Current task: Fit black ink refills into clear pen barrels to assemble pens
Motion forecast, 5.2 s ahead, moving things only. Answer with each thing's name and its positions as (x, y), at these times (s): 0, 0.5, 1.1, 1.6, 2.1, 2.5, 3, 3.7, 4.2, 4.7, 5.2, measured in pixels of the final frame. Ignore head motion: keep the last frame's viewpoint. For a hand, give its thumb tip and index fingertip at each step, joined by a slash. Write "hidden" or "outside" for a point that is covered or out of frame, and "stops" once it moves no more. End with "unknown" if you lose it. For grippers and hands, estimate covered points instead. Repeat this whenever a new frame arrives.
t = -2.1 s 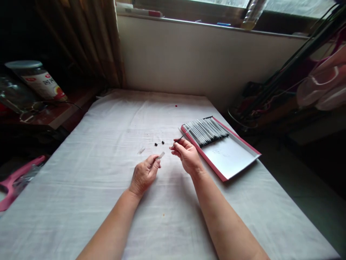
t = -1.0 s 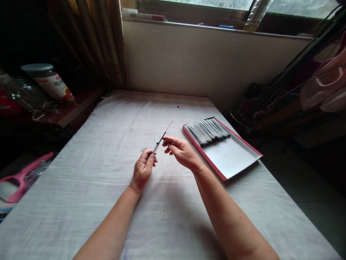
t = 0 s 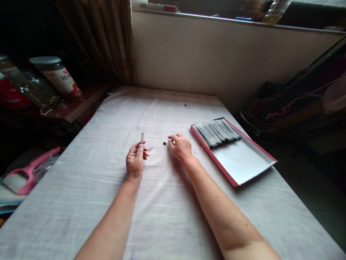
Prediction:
clear pen barrel: (142, 142) (154, 148) (172, 162) (171, 161) (171, 161) (174, 163) (174, 163) (176, 159) (175, 158) stops
small black end plug: (164, 144) (167, 144) (185, 156) (183, 156) (182, 158) hidden hidden hidden hidden hidden hidden
left hand: (143, 144)/(144, 142) (157, 150)/(155, 147) (171, 165)/(173, 161) (170, 164)/(173, 160) (170, 164)/(173, 161) (170, 165)/(173, 162) (170, 166)/(173, 163) (166, 160)/(164, 166) (162, 157)/(161, 165) (163, 156)/(162, 159) (163, 154)/(159, 159)
right hand: (170, 141)/(168, 139) (168, 144)/(165, 142) (186, 155)/(184, 153) (182, 158)/(180, 155) (182, 160)/(179, 158) (182, 159)/(181, 165) (182, 159)/(180, 166) (190, 155)/(190, 162) (190, 154)/(189, 161) (190, 155)/(187, 159) (189, 155)/(186, 157)

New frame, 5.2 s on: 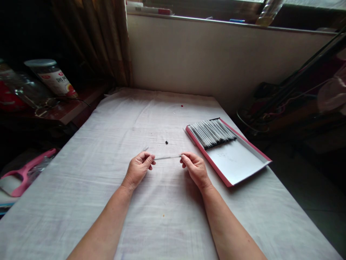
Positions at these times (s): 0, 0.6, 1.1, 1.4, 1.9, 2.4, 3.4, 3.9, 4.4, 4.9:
clear pen barrel: (167, 157) (166, 158) (168, 159) (168, 159) (168, 161) (173, 155) (175, 153) (166, 159) (166, 160) (164, 161)
clear pen cap: (145, 149) (145, 149) (145, 149) (145, 149) (146, 149) (146, 149) (146, 154) (149, 155) stops
left hand: (156, 155)/(153, 160) (158, 159)/(156, 160) (159, 161)/(156, 159) (160, 162)/(157, 159) (158, 159)/(156, 153) (146, 152)/(144, 146) (147, 152)/(142, 151) (149, 153)/(149, 151) (154, 155)/(154, 155) (156, 155)/(154, 155)
right hand: (182, 156)/(179, 158) (181, 156)/(178, 155) (181, 155)/(180, 165) (182, 154)/(183, 166) (175, 163)/(172, 162) (181, 158)/(177, 158) (184, 156)/(181, 155) (177, 160)/(173, 160) (174, 163)/(169, 163) (173, 163)/(168, 162)

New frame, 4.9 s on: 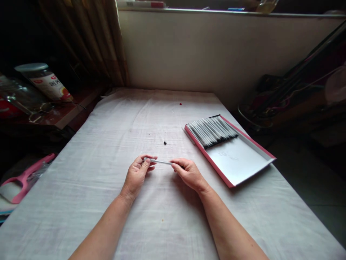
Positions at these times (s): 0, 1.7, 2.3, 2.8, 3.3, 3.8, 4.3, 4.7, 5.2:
red-edged shallow box tray: (230, 150) hidden (208, 147) (211, 142) (208, 140) (203, 133) (187, 134) (198, 129) (209, 129)
bunch of clear pens: (214, 131) hidden (200, 128) (199, 123) (190, 121) (168, 129) (157, 136) (158, 135) (163, 136)
left hand: (153, 157)/(152, 157) (152, 158)/(152, 154) (154, 158)/(154, 155) (154, 147)/(151, 140) (153, 133)/(147, 126) (153, 134)/(146, 126) (154, 135)/(145, 127) stops

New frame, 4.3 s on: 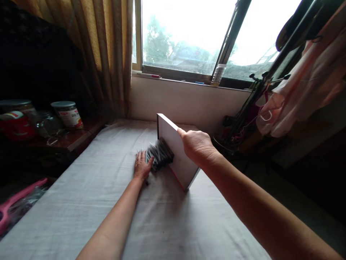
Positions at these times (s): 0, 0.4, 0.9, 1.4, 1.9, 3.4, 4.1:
red-edged shallow box tray: (180, 152) (186, 150) (192, 150) (190, 141) (206, 147) (200, 158) (200, 158)
left hand: (152, 158)/(144, 151) (152, 158)/(144, 151) (150, 159)/(144, 152) (151, 159)/(145, 152) (151, 160)/(145, 153) (152, 161)/(146, 153) (156, 172)/(149, 157)
right hand: (188, 140)/(179, 130) (196, 133)/(192, 129) (203, 133)/(202, 129) (210, 129)/(203, 122) (227, 136)/(221, 129) (185, 167)/(186, 166) (167, 165)/(166, 160)

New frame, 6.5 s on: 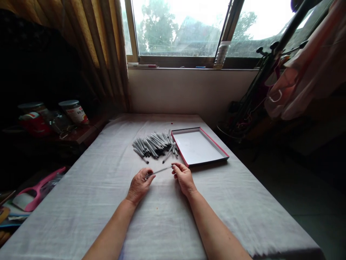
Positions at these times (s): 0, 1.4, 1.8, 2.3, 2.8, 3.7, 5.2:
clear pen barrel: (161, 170) (143, 171) (138, 162) (156, 173) (155, 173) (159, 175) (159, 175)
clear pen with black refill: (169, 154) (169, 154) (169, 154) (169, 154) (169, 154) (169, 154) (159, 166)
left hand: (154, 175)/(153, 175) (141, 171)/(140, 174) (131, 166)/(132, 169) (151, 175)/(151, 175) (147, 172)/(140, 182) (147, 172)/(147, 169) (146, 171)/(147, 168)
right hand: (172, 166)/(171, 165) (176, 165)/(175, 164) (176, 166)/(174, 165) (171, 167)/(169, 167) (170, 166)/(171, 170) (167, 172)/(165, 172) (170, 165)/(170, 165)

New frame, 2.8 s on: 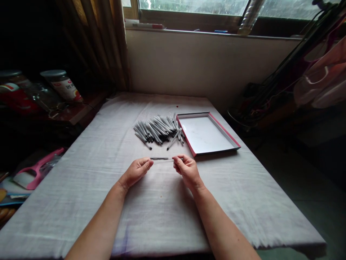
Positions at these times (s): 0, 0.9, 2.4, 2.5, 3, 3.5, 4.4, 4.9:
clear pen with black refill: (174, 141) (174, 141) (163, 154) (162, 153) (163, 155) stops
left hand: (151, 160)/(143, 169) (150, 158)/(150, 155) (148, 158)/(149, 154) (147, 157)/(148, 154) (148, 159)/(149, 155) (147, 158)/(145, 155) (146, 157)/(147, 154) (145, 156)/(144, 160)
right hand: (177, 155)/(177, 159) (171, 159)/(169, 159) (176, 153)/(176, 153) stops

